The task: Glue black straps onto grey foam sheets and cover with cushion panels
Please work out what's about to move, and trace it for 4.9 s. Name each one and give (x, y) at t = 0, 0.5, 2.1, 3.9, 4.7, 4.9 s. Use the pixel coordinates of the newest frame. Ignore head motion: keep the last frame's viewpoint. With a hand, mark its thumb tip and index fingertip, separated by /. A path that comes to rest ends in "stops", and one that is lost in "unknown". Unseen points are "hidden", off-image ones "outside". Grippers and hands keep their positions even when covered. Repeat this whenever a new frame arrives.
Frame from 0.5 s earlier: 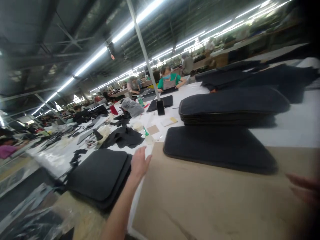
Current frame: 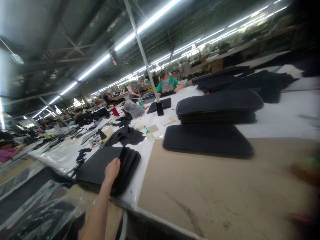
black foam sheet: (100, 165) (143, 174) (212, 201) stops
amber glue bottle with green nozzle: (306, 171) (306, 171) hidden (169, 190) (182, 163) (206, 165)
left hand: (123, 161)/(120, 161) (145, 162)/(146, 159) (212, 216)/(209, 194) unknown

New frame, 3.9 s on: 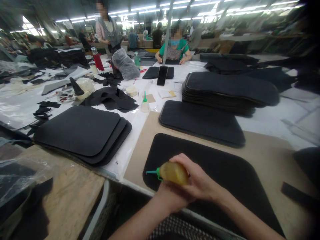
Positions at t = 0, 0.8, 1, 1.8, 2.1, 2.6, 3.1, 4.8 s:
amber glue bottle with green nozzle: (173, 173) (186, 144) (212, 151) outside outside outside (205, 213) (276, 152)
right hand: (177, 181)/(171, 163) (187, 148)/(191, 137) (214, 155)/(220, 144) outside outside outside (210, 225)/(216, 206) (279, 159)/(295, 152)

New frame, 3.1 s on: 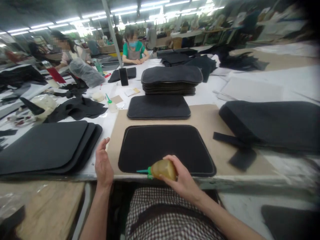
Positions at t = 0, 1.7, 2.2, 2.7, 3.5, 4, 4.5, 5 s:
amber glue bottle with green nozzle: (162, 170) (205, 114) stops
grey foam sheet: (290, 223) (290, 223) (290, 223) outside outside outside (240, 175) (169, 147)
right hand: (161, 174)/(164, 160) (204, 118)/(211, 111) (317, 229)/(312, 224) outside outside/(305, 233) outside unknown

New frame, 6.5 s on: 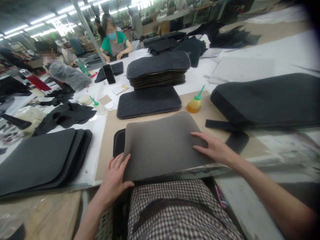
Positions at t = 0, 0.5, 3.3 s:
left hand: (132, 180)/(129, 155) (129, 174)/(124, 151) (117, 157)/(117, 149)

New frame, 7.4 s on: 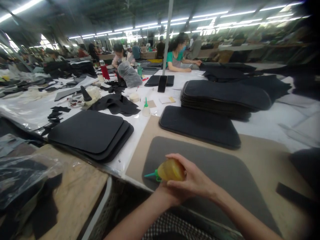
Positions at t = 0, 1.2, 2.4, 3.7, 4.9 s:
amber glue bottle with green nozzle: (170, 171) (174, 143) (173, 165) (221, 146) outside
right hand: (169, 182)/(167, 157) (171, 141)/(176, 138) (173, 164)/(173, 156) (217, 148)/(223, 139) outside

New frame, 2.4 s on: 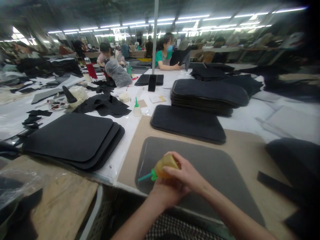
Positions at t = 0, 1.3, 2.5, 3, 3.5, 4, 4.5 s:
amber glue bottle with green nozzle: (166, 167) (210, 143) (317, 191) outside outside (187, 196) (197, 196)
left hand: (190, 188)/(186, 171) (193, 188)/(192, 171) (188, 186)/(192, 173) (189, 188)/(192, 173) (183, 176)/(185, 163) (157, 177)/(162, 172) (157, 178)/(161, 172)
right hand: (165, 166)/(165, 157) (206, 146)/(211, 136) (306, 189)/(317, 181) outside outside (181, 205)/(184, 179) (191, 205)/(189, 181)

